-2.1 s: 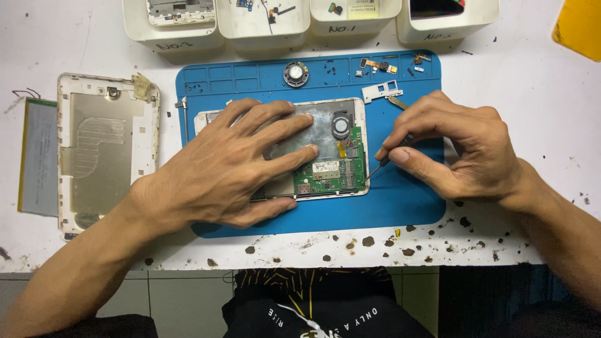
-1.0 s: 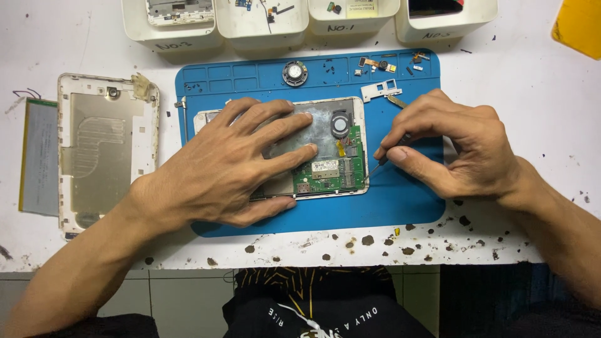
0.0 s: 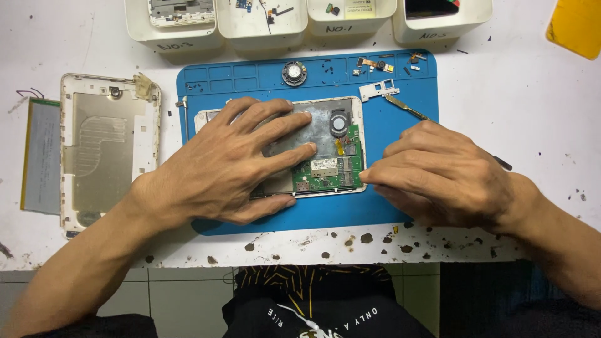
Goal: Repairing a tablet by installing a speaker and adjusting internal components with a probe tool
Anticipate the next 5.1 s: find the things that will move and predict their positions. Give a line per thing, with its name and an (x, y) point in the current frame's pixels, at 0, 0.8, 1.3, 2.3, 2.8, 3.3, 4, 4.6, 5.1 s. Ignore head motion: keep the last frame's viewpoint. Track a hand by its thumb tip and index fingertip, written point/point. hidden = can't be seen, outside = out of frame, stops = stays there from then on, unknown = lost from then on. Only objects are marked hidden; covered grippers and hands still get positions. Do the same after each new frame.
left hand: (296, 205)/(313, 148) (255, 237)/(257, 193) (319, 304)/(319, 282) (311, 273)/(313, 257) unknown

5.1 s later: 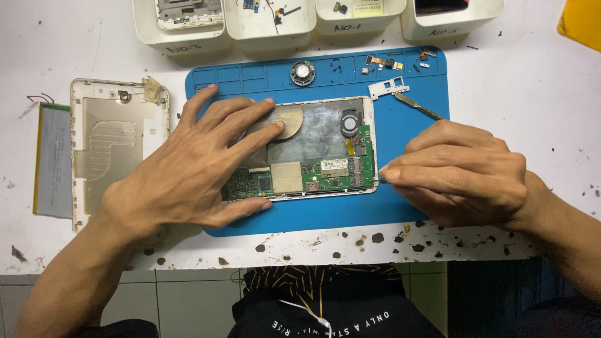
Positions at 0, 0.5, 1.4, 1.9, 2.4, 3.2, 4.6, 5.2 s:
right hand: (388, 179)/(391, 171) (391, 180)/(390, 173) (390, 185)/(388, 178) (392, 186)/(389, 179) (393, 188)/(387, 183) (394, 187)/(390, 182) (393, 189)/(386, 186) (395, 190)/(386, 186)

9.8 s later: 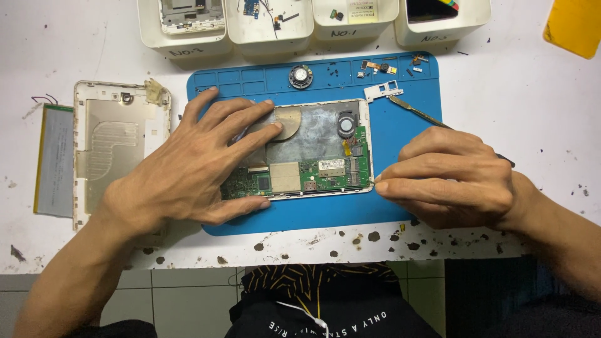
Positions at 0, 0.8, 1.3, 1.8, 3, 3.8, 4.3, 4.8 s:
small black-handled screwdriver probe: (374, 182) (372, 182) (373, 185) (374, 183) hidden (414, 97) (353, 75) (332, 83)
left hand: (269, 206)/(281, 127) (268, 207)/(279, 127) (268, 207)/(279, 128) (268, 208)/(280, 128) (266, 209)/(280, 132) (272, 202)/(276, 119) (288, 155)/(289, 82) (292, 151)/(296, 87)
right hand: (387, 192)/(381, 184) (385, 191)/(379, 186) (383, 191)/(378, 186) (380, 194)/(376, 184) (359, 180)/(350, 122) (442, 111)/(415, 98) (368, 86)/(361, 75) (347, 98)/(343, 78)

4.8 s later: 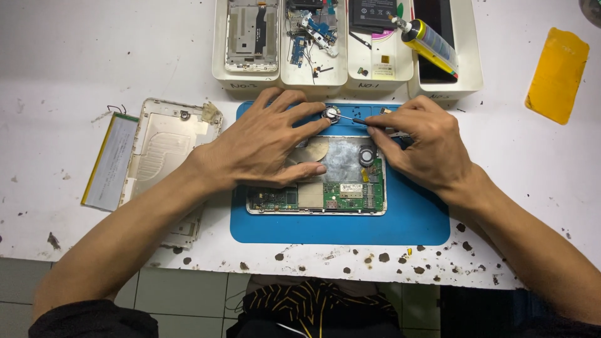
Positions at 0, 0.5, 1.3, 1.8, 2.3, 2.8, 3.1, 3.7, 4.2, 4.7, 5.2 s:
right hand: (371, 135)/(369, 118) (367, 131)/(366, 115) (362, 122)/(361, 112) (359, 125)/(356, 110) (375, 128)/(373, 110) (363, 127)/(366, 115) (376, 126)/(376, 113) (373, 131)/(375, 114) (368, 127)/(367, 117) (382, 131)/(379, 117) (366, 128)/(366, 115)

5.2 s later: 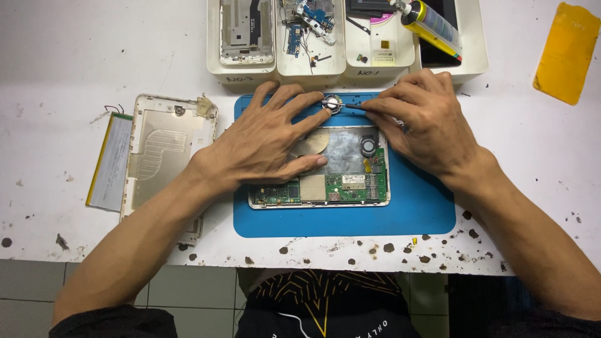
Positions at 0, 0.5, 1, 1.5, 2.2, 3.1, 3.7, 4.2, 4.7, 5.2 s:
small black-handled screwdriver probe: (355, 107) (366, 108) (358, 108) (360, 108) (364, 105) (368, 107) (357, 106) (362, 108) stops
right hand: (368, 118)/(367, 104) (382, 120)/(384, 102) (374, 120)/(370, 103) (373, 117)/(373, 106) (383, 111)/(377, 94) (384, 115)/(382, 95) (372, 113)/(373, 97) (376, 121)/(379, 99) (382, 115)/(380, 98) (381, 116)/(381, 105)

